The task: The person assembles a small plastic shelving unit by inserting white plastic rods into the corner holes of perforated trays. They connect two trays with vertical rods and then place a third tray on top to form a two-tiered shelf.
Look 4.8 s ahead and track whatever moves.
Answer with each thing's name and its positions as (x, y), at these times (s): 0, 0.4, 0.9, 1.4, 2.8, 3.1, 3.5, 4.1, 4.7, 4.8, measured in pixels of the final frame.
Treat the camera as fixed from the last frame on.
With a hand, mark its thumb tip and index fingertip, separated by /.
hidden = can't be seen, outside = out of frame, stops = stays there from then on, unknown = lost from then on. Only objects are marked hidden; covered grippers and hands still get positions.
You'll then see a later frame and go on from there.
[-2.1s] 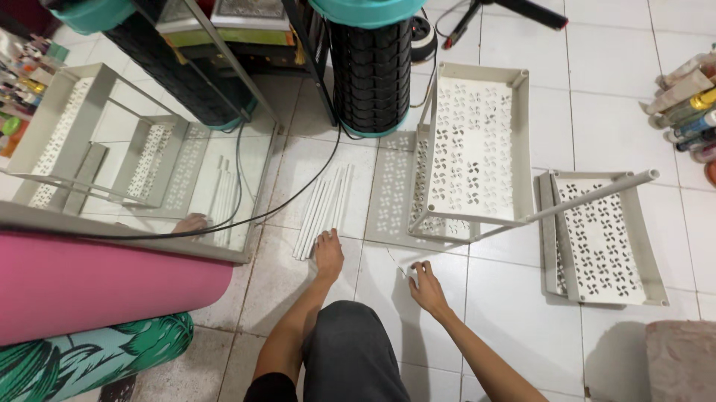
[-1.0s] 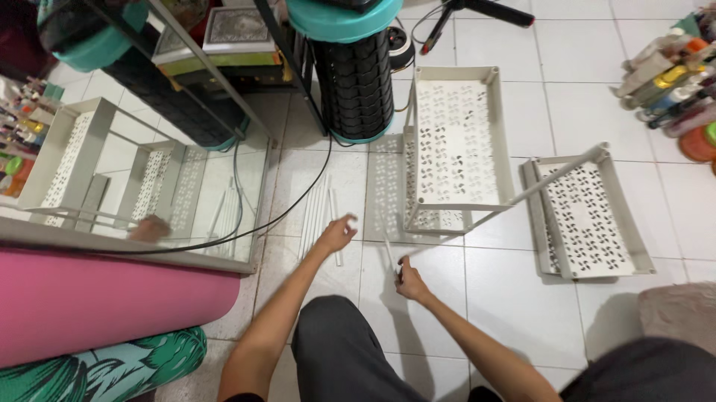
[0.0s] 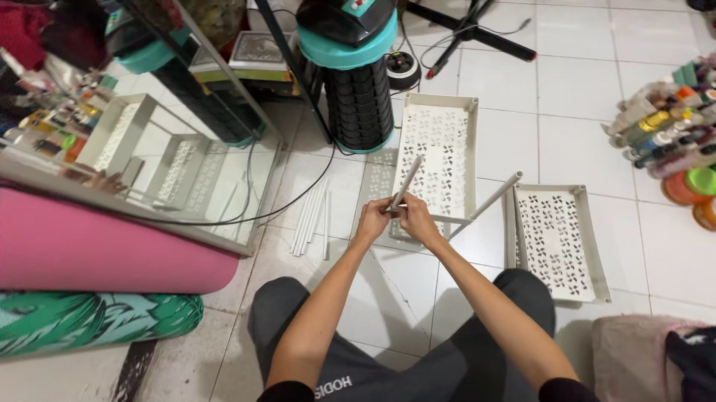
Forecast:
white plastic shelf unit: (434, 168) (435, 167) (437, 166) (439, 166) (437, 180) stops
white plastic rod: (407, 183) (401, 193) (404, 180) (388, 183) (522, 191) (485, 189) stops
white plastic rod: (327, 224) (327, 224) (327, 224) (327, 224) (327, 224) (327, 224) (325, 215) (350, 265) (402, 159) (398, 158)
left hand: (388, 213)/(396, 197) (393, 214)/(392, 198) (399, 206)/(395, 199) (402, 212)/(397, 201) (386, 224)/(387, 191) (312, 223)/(296, 201) (294, 235)/(280, 213) (320, 232)/(310, 206) (352, 227)/(345, 197) (354, 227)/(346, 198)
right hand: (401, 208)/(395, 201) (403, 211)/(394, 204) (384, 160)/(397, 171) (393, 146)/(394, 176) (504, 216)/(525, 217) (364, 268)/(360, 248) (326, 255)/(323, 242) (360, 279)/(359, 271) (380, 179)/(381, 177) (379, 181)/(381, 179)

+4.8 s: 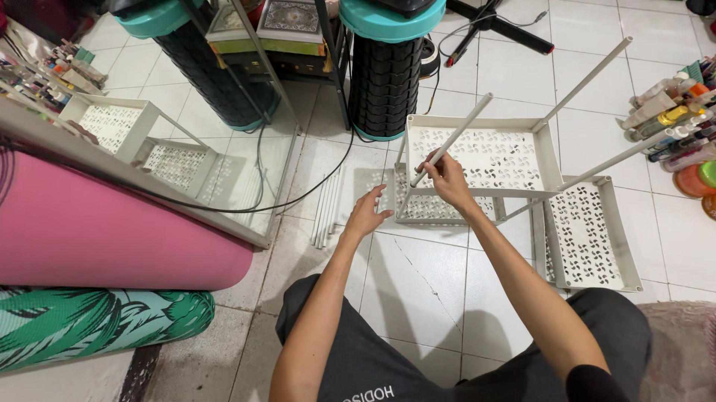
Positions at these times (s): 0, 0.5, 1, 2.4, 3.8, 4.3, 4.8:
white plastic rod: (614, 162) (614, 162) (614, 162) (614, 162) (606, 149) (577, 72) (521, 58)
white plastic rod: (452, 140) (427, 156) (425, 152) (429, 156) (441, 183) (525, 214) (546, 198)
left hand: (394, 214)/(385, 183) (410, 199)/(405, 180) (415, 187)/(410, 181) (421, 188)/(414, 190) (397, 214)/(394, 179) (452, 220)/(449, 217) (398, 212)/(396, 185)
right hand: (427, 164)/(428, 162) (414, 179)/(413, 176) (418, 121)/(426, 151) (417, 129)/(429, 155) (417, 182)/(431, 202) (501, 211)/(506, 226) (422, 277)/(430, 263)

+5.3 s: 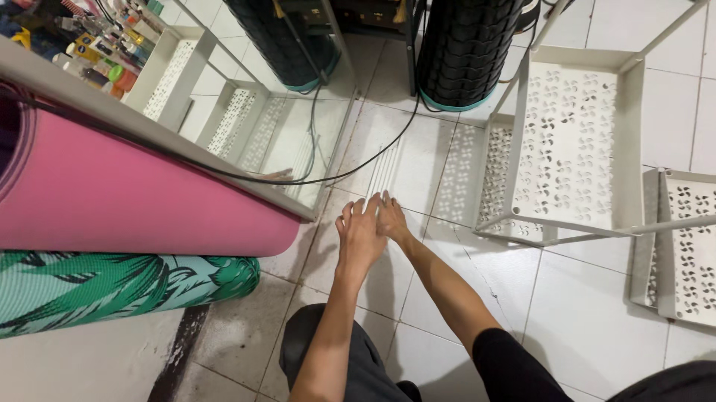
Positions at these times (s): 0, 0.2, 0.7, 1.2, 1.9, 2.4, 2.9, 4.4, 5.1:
white plastic shelf unit: (565, 154) (565, 154) (565, 154) (565, 154) (591, 164) (601, 177) (631, 197) outside hidden
white plastic rod: (673, 27) (673, 27) (673, 27) (673, 27) (673, 27) (673, 27) (673, 27) outside outside
white plastic rod: (677, 224) (677, 224) (677, 224) (677, 224) (677, 224) (677, 224) (677, 224) (610, 211) outside
white plastic rod: (394, 168) (398, 186) (434, 204) (462, 258) (626, 209) (596, 207) (567, 214) (491, 143) (485, 140)
left hand: (385, 229)/(375, 194) (386, 233)/(375, 199) (408, 228)/(397, 198) (437, 201)/(433, 171) (522, 228)/(528, 194) (512, 227)/(515, 199) (509, 223)/(508, 215) (483, 188)/(467, 156) (497, 171)/(491, 154)
right hand: (377, 228)/(380, 196) (387, 231)/(387, 218) (425, 252)/(429, 231) (469, 271)/(465, 260) (563, 203)/(564, 196) (549, 209)/(546, 204) (529, 211)/(535, 209) (615, 240)/(611, 236) (682, 287)/(699, 283)

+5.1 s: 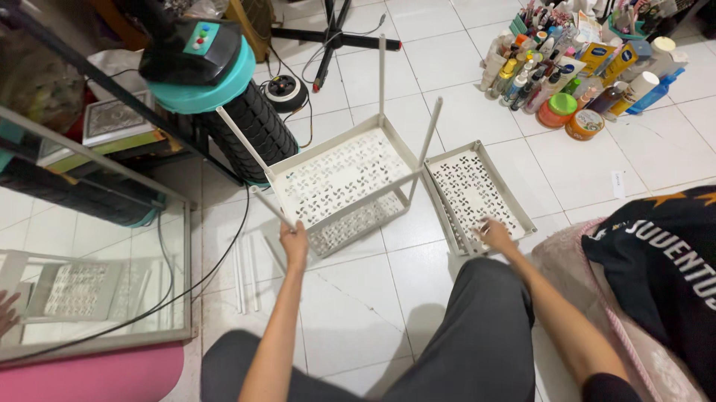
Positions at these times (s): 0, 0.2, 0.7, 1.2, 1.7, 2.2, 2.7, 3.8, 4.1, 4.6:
white perforated tray: (477, 198) (482, 200) (510, 184) (471, 124) hidden hidden hidden hidden hidden hidden
white plastic rod: (381, 78) (405, 89) (395, 95) stops
white plastic rod: (430, 134) (440, 153) stops
white plastic rod: (272, 208) (270, 204) (281, 225) hidden hidden hidden hidden hidden hidden hidden
left hand: (299, 222)/(291, 211) (298, 214)/(290, 200) (296, 298)/(298, 287) (164, 172)/(211, 157) unknown
right hand: (469, 229)/(479, 220) (459, 248)/(470, 242) (513, 201)/(509, 204) (683, 221)/(668, 207) unknown

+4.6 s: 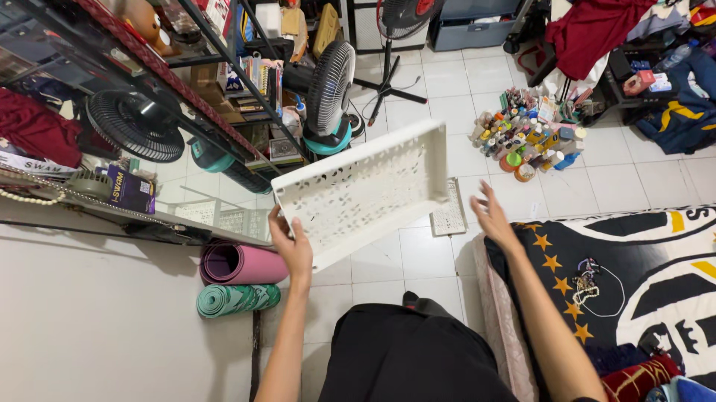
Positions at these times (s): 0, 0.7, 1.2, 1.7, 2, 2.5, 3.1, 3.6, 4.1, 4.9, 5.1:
white perforated tray: (364, 195) (416, 210) (413, 164) (435, 183) (399, 194) (434, 209) (407, 184) (400, 161) (398, 168) stops
left hand: (297, 221)/(282, 207) (382, 259)/(392, 263) (334, 206)/(371, 213) (382, 196)/(370, 195) (345, 207)/(340, 209) (375, 230)/(369, 203) (366, 202)/(355, 202) (356, 179)/(358, 177) (357, 187)/(358, 180) (356, 190)/(359, 186) (356, 187)/(360, 191)
right hand: (472, 201)/(478, 186) (478, 151)/(466, 122) (482, 135)/(490, 132) (416, 173)/(410, 162) (455, 181)/(463, 160) (516, 176)/(477, 194) (461, 189)/(463, 176) (446, 161)/(447, 155) (441, 167)/(442, 160) (438, 171)/(440, 165) (438, 171)/(440, 165)

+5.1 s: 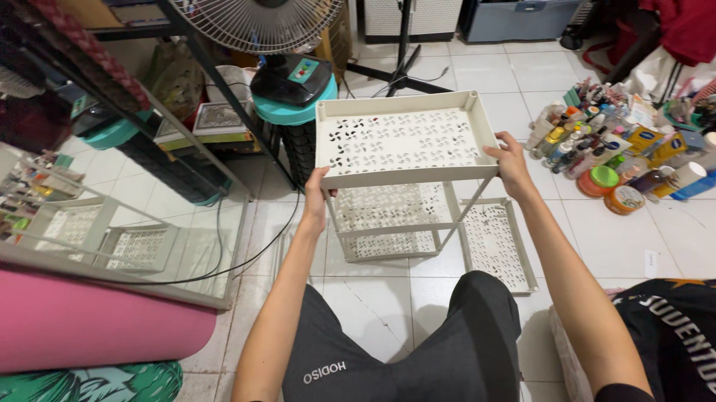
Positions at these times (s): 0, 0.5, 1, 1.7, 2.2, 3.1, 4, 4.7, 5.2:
white plastic shelf unit: (394, 212) (394, 212) (394, 212) (394, 212) (394, 212) (391, 216) (375, 216) (376, 209) (380, 211)
white perforated tray: (403, 138) (405, 138) (405, 139) (404, 140) (401, 144) (393, 153) (384, 141) (385, 143) (378, 157)
left hand: (325, 168)/(334, 178) (321, 167)/(324, 157) (325, 171)/(327, 158) (323, 171)/(322, 171) (324, 179)/(317, 165) (386, 210)/(361, 189) (412, 216)/(416, 169) (431, 227)/(419, 210) (315, 220)/(321, 208)
right hand: (487, 148)/(488, 138) (486, 148)/(488, 138) (487, 148)/(489, 138) (484, 150)/(484, 140) (483, 154)/(484, 145) (485, 203)/(499, 188) (463, 176)/(461, 159) (421, 163)/(423, 157) (476, 190)/(491, 169)

